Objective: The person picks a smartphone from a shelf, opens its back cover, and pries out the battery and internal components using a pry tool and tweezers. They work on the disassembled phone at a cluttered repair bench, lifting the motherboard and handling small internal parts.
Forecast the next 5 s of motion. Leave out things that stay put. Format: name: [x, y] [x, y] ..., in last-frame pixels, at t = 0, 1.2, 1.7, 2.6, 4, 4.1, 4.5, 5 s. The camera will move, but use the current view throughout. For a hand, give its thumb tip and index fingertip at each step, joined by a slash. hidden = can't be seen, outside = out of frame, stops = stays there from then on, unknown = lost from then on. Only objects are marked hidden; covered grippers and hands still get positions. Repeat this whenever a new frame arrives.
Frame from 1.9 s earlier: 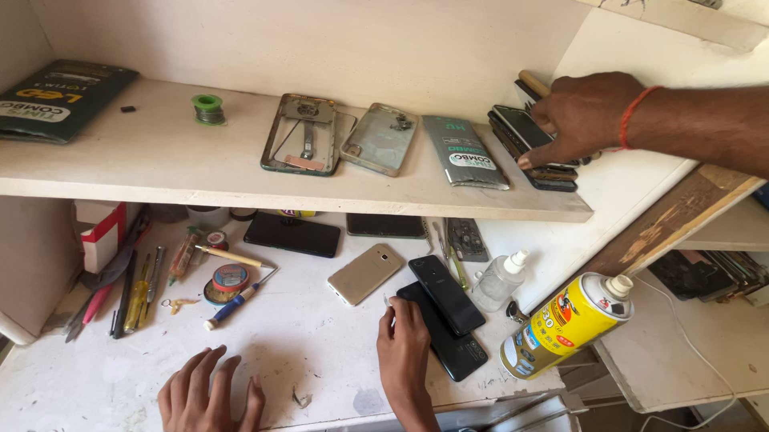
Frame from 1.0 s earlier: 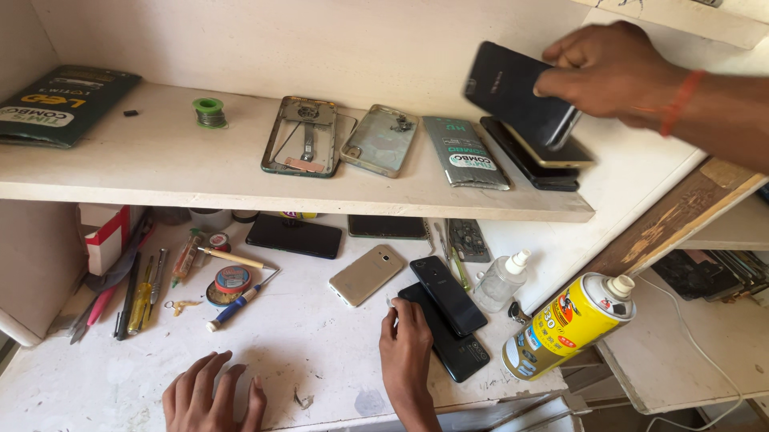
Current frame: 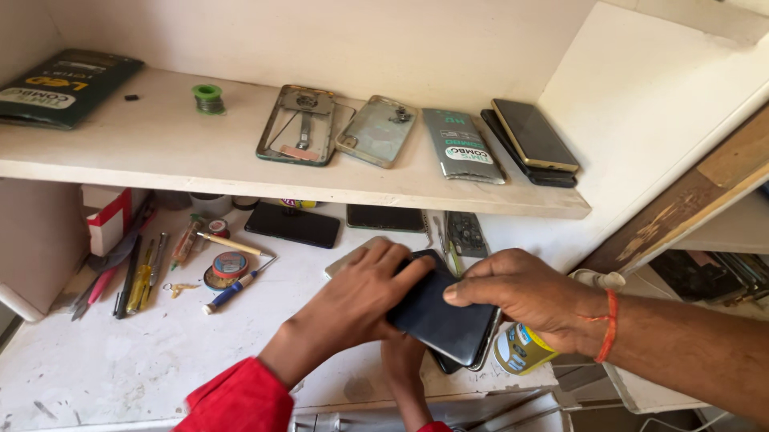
black Oppo smartphone: [440, 312] [285, 308] [267, 344] [320, 326] [306, 302] [302, 304] [311, 307] [312, 305]
open phone chassis with exposed internals: hidden [394, 325] [473, 290] [448, 294] stops
left hand: [399, 332]/[431, 258] [281, 349]/[294, 322] [213, 337]/[290, 339] [287, 351]/[311, 332] [289, 314]/[277, 268] [290, 315]/[276, 270] [300, 328]/[282, 269] [307, 331]/[281, 270]
right hand: [456, 298]/[461, 315] [444, 332]/[437, 326] [495, 309]/[495, 307] [375, 336]/[389, 299] [304, 357]/[313, 319] [302, 356]/[307, 321] [316, 355]/[312, 324] [307, 329]/[303, 305]

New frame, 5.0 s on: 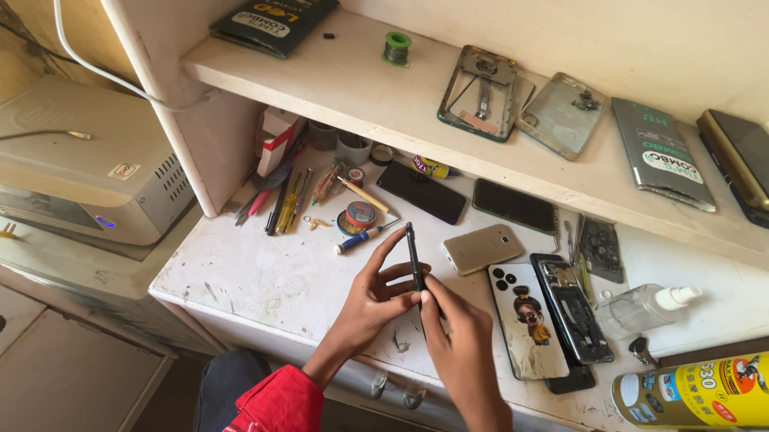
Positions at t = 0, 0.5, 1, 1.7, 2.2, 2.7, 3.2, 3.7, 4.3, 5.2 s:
black Oppo smartphone: [417, 272] [418, 270] [407, 273] [402, 278] [406, 281] [410, 283] [411, 287] [416, 282] [407, 280] [403, 281]
left hand: [420, 299]/[404, 232] [419, 310]/[406, 243] [416, 291]/[391, 224] [403, 282]/[377, 224] [405, 278]/[378, 224] [403, 274]/[381, 220] [401, 272]/[384, 226] [428, 312]/[382, 225] [421, 310]/[377, 232] [415, 309]/[378, 234]
right hand: [423, 298]/[423, 274] [416, 297]/[419, 281] [413, 307]/[415, 276] [415, 326]/[416, 281] [424, 339]/[427, 288] [432, 345]/[430, 289] [437, 347]/[431, 300] [445, 349]/[440, 299] [440, 344]/[434, 297] [433, 341]/[431, 299]

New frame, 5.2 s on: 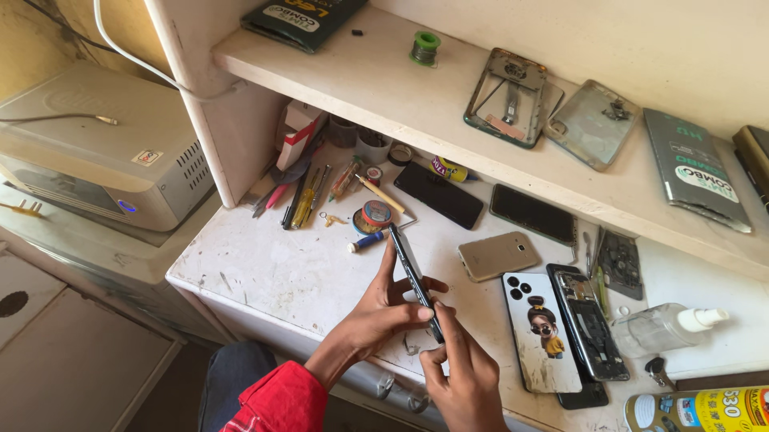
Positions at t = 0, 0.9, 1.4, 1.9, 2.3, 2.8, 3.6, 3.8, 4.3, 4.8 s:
black Oppo smartphone: [416, 283] [411, 286] [416, 305] [412, 302] [401, 301] [404, 307] [407, 309] [409, 308] [414, 309] [417, 303]
black Oppo back cover: hidden [415, 283] [424, 281] [436, 273] [425, 291] [427, 301] [431, 307] [430, 305] [424, 302] [415, 247]
left hand: [427, 312]/[392, 234] [412, 305]/[404, 242] [398, 307]/[411, 241] [406, 298]/[427, 256] [411, 290]/[429, 260] [421, 296]/[423, 259] [425, 303]/[428, 259] [426, 303]/[432, 259] [422, 304]/[424, 255] [437, 312]/[442, 285]
right hand: [443, 345]/[443, 304] [437, 343]/[438, 298] [460, 331]/[460, 301] [475, 316]/[477, 294] [472, 296]/[463, 276] [446, 265]/[452, 269] [457, 270]/[464, 275] [453, 270]/[460, 274] [410, 270]/[431, 242] [398, 266]/[433, 241]

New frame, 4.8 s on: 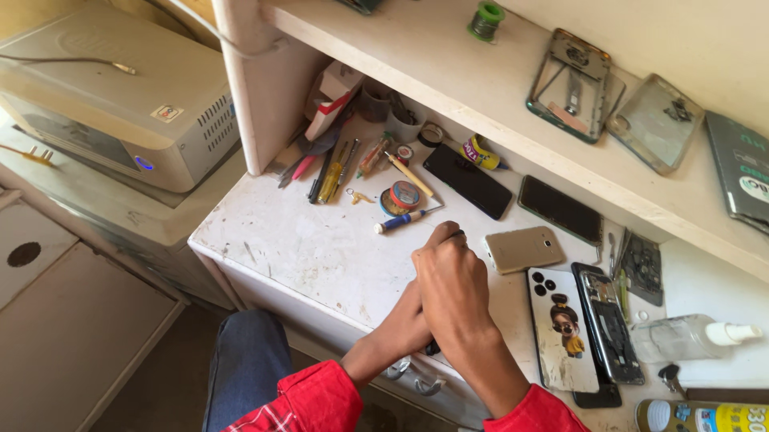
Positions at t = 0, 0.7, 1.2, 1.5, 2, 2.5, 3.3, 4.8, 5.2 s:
black Oppo smartphone: [436, 289] [442, 280] [427, 276] [428, 278] [430, 281] [434, 286] [434, 287] [433, 285] [428, 280]
black Oppo back cover: [447, 234] [505, 287] [517, 297] [568, 268] [588, 268] stops
left hand: [457, 300]/[462, 274] [446, 289]/[448, 239] [430, 276]/[442, 245] [428, 272]/[446, 248] [409, 242]/[462, 256] [443, 292]/[454, 272] [415, 256]/[456, 274] [408, 248]/[455, 260] [402, 245]/[448, 258]
right hand: [420, 251]/[459, 229] [526, 234]/[524, 228] [560, 273]/[554, 260] [622, 281]/[620, 276] [609, 274]/[628, 262] [444, 308]/[465, 268] [443, 307]/[464, 276] [445, 317]/[467, 278] [417, 341]/[450, 294]

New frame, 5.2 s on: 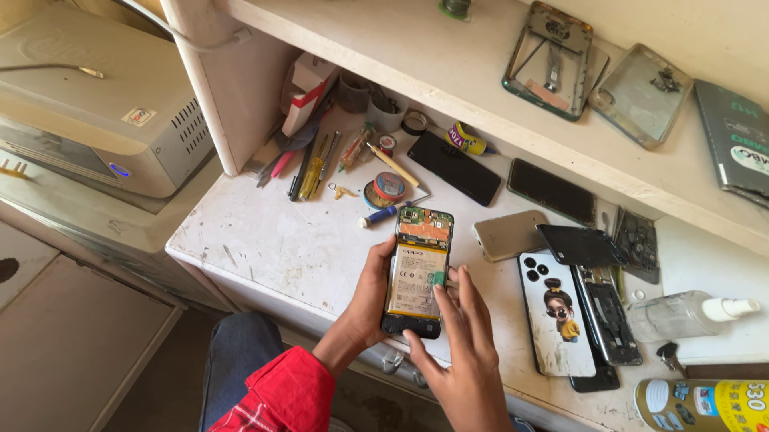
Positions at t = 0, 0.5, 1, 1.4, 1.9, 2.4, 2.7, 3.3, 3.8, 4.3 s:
black Oppo smartphone: [418, 272] [418, 270] [424, 273] [426, 284] [441, 253] [437, 253] [436, 253] [424, 279] [425, 281] [430, 285]
metal pry tool: hidden hidden hidden hidden hidden hidden hidden [540, 375] [511, 376] [536, 332]
left hand: [390, 238]/[438, 248] [389, 236]/[435, 247] [399, 236]/[451, 255] [407, 237]/[452, 252] [409, 258]/[447, 271] [406, 252]/[452, 273] [406, 249]/[455, 275] [406, 238]/[460, 260] [407, 238]/[459, 259] [413, 241]/[466, 266]
right hand: [409, 335]/[440, 285] [403, 334]/[411, 293] [463, 298]/[466, 272] [363, 167]/[353, 153] [278, 178]/[267, 178] [264, 186]/[264, 190] [237, 192]/[211, 187] [541, 338]/[530, 311] [524, 363]/[502, 349] [515, 321]/[503, 293]

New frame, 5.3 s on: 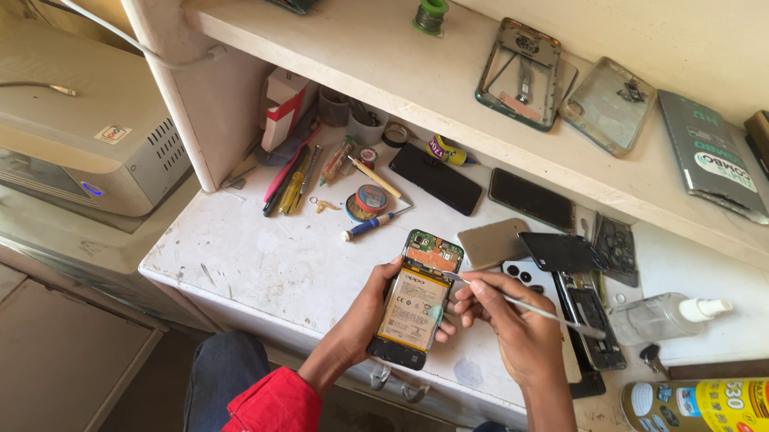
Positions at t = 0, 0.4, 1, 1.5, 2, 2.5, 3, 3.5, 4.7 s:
black Oppo smartphone: [416, 300] [414, 303] [415, 298] [415, 296] [412, 293] [414, 295] [409, 286] stops
metal pry tool: [525, 305] [523, 294] [534, 310] [530, 310] [520, 304] [508, 300] [505, 347] [491, 336] [488, 341]
left hand: [397, 257]/[451, 280] [397, 259]/[450, 286] [392, 257]/[446, 279] [395, 256]/[446, 282] [389, 256]/[440, 283] [390, 255]/[444, 276] [385, 251]/[438, 268] [393, 243]/[434, 267] [393, 241]/[437, 271]
right hand: [480, 289]/[465, 279] [480, 285]/[464, 280] [491, 293]/[479, 282] [482, 287]/[469, 277] [481, 286]/[468, 275] [489, 287]/[474, 279] [456, 304]/[460, 297] [437, 296]/[439, 312] [440, 297]/[443, 316]

